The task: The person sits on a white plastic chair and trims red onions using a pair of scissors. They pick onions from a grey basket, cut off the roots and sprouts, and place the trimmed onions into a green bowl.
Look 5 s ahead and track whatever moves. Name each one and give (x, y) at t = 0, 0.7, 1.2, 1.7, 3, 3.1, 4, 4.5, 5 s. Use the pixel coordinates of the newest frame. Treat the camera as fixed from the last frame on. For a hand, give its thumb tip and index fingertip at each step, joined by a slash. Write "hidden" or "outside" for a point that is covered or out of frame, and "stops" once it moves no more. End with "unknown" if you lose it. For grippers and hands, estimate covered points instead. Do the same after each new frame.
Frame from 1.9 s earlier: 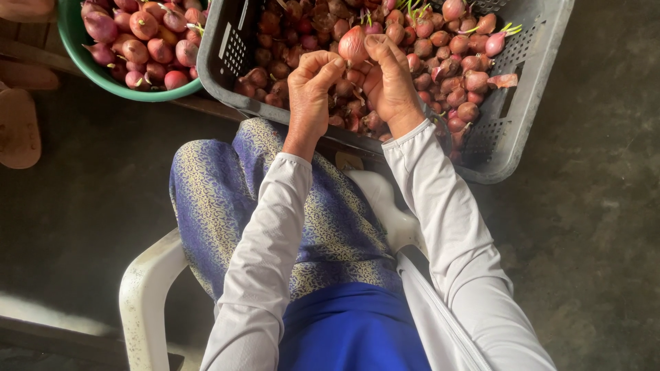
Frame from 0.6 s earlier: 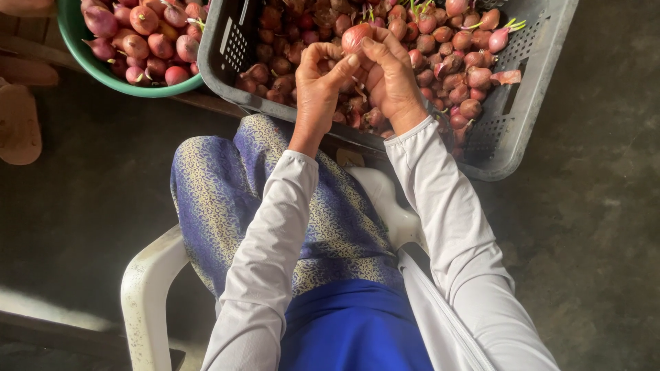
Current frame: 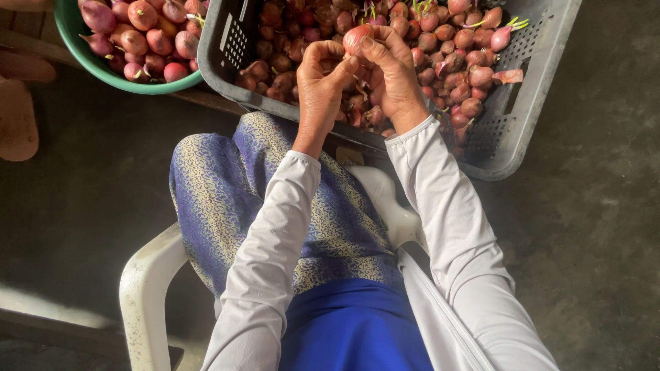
left hand: (356, 57)/(342, 55) (339, 52)/(338, 59) (336, 55)/(331, 63) (336, 58)/(331, 65) (350, 58)/(347, 58) (343, 58)/(342, 58) (313, 41)/(307, 30) (328, 49)/(331, 59) (331, 46)/(322, 29)
right hand: (365, 40)/(365, 34) (366, 46)/(363, 38) (372, 51)/(360, 28) (372, 49)/(364, 24) (361, 49)/(380, 47) (359, 58)/(374, 38) (371, 58)/(370, 24) (375, 49)/(366, 27) (389, 30)/(361, 33)

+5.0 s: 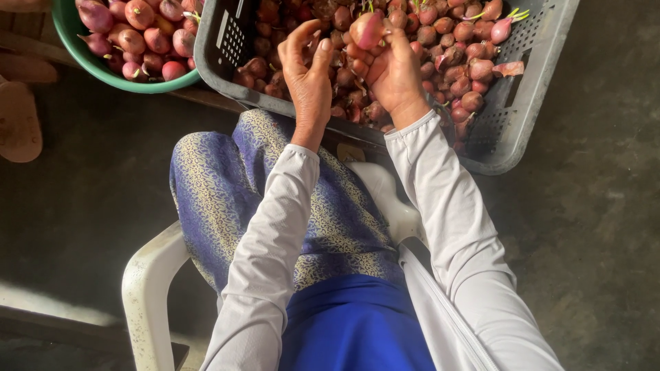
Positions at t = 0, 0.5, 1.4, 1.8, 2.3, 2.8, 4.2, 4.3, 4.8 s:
large pink-red onion: (367, 30) (343, 34) (337, 41) (334, 41) (332, 41) (333, 42) (332, 43) (333, 46) (316, 35)
left hand: (327, 41)/(317, 24) (338, 43)/(330, 16) (329, 43)/(333, 28) (328, 41)/(329, 24) (325, 39)/(328, 29) (325, 39)/(331, 29) (314, 41)/(325, 25) (312, 37)/(331, 25) (303, 41)/(304, 22)
right hand: (385, 23)/(357, 27) (349, 40)/(338, 34) (353, 38)/(348, 31) (346, 46)/(350, 48) (346, 46)/(348, 50) (348, 45)/(348, 50) (379, 33)/(379, 36) (381, 33)/(380, 39) (409, 34)/(409, 35)

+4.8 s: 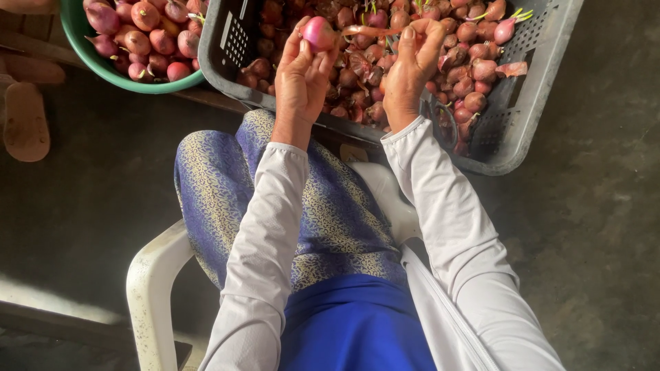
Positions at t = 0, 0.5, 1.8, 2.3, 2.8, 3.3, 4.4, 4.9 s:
large pink-red onion: (319, 34) (332, 37) (325, 36) (326, 36) (325, 36) (325, 37) (317, 39) (318, 41)
left hand: (305, 39)/(306, 21) (322, 43)/(319, 21) (322, 50)/(314, 18) (320, 47)/(314, 17) (322, 50)/(314, 17) (323, 47)/(312, 22) (297, 29)/(310, 31) (295, 24)/(324, 30)
right hand: (411, 33)/(410, 33) (340, 49)/(343, 25) (329, 55)/(341, 45) (345, 52)/(346, 60) (330, 55)/(340, 60) (342, 50)/(343, 54) (353, 35)/(358, 47) (364, 36)/(363, 38)

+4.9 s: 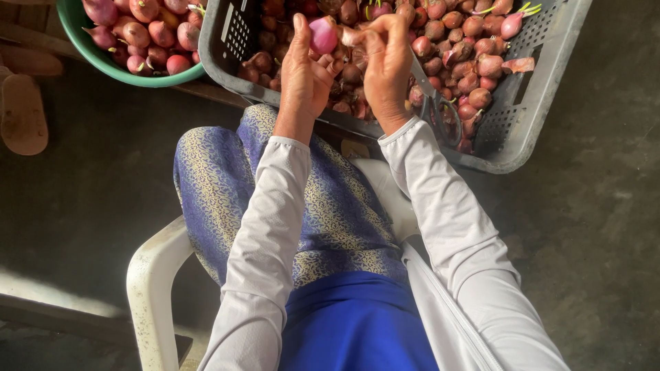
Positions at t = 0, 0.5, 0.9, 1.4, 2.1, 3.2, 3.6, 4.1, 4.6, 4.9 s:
large pink-red onion: (323, 35) (334, 40) (333, 43) (337, 43) (345, 39) (337, 38) (211, 38) (135, 36) outside outside
left hand: (299, 18)/(329, 24) (310, 21)/(336, 21) (313, 13)/(345, 36) (319, 17)/(345, 32) (357, 56)/(333, 20) (351, 52)/(330, 19) (215, 62)/(189, 6) (147, 41)/(116, 22) outside outside
right hand: (370, 31)/(370, 33) (334, 45)/(341, 23) (374, 25)/(371, 31) (352, 35)/(355, 44) (367, 26)/(364, 36) (358, 23)/(338, 32) (334, 52)/(331, 53) (328, 65)/(326, 64) (327, 68)/(324, 66) (324, 71)/(322, 67)

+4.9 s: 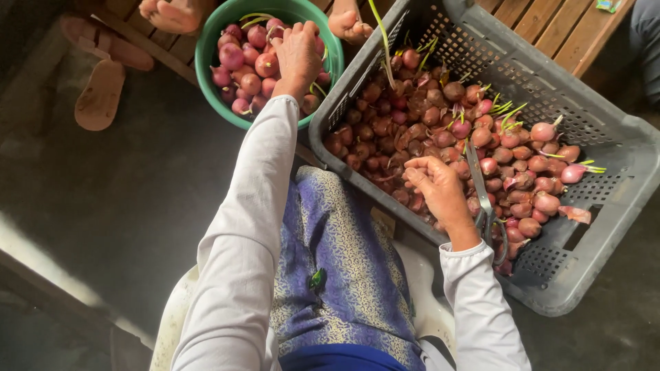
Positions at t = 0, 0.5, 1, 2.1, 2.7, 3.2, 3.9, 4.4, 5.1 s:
grey-handled metal scissors: (484, 202) (484, 202) (484, 202) (499, 203) (514, 195) (519, 185) (501, 179) (484, 179) (469, 180)
small brownish-red onion: hidden hidden hidden hidden hidden hidden (452, 146) (435, 132) (438, 140)
left hand: (314, 45)/(315, 36) (287, 16)/(275, 27) (429, 138)/(441, 122) (412, 142)/(412, 131) (429, 158)/(435, 150) (424, 163)/(428, 153) (447, 147)/(453, 136) (428, 130)/(433, 126) (436, 141)/(432, 122)
right hand: (409, 172)/(406, 167) (408, 172)/(407, 169) (530, 199)/(528, 196) (513, 242)/(511, 215) (500, 227)/(522, 212) (497, 218)/(532, 195) (481, 223)/(519, 195) (471, 228)/(502, 192) (453, 227)/(488, 191)

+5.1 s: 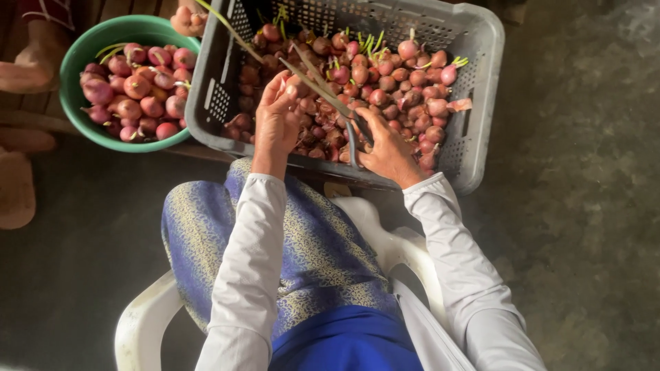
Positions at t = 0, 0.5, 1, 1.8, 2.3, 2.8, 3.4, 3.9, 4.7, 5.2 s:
left hand: (295, 86)/(286, 73) (301, 89)/(296, 79) (296, 90)/(294, 77) (302, 90)/(304, 82) (297, 89)/(301, 80) (296, 85)/(297, 74) (298, 90)/(306, 87) (299, 90)/(310, 87) (291, 81)/(304, 90) (288, 77)/(301, 104)
right hand: (343, 154)/(356, 110) (350, 149)/(355, 107) (357, 137)/(353, 107) (351, 147)/(352, 103) (359, 140)/(354, 101) (346, 148)/(356, 110) (358, 144)/(353, 102) (350, 139)/(353, 101) (334, 165)/(355, 103) (333, 167)/(354, 102)

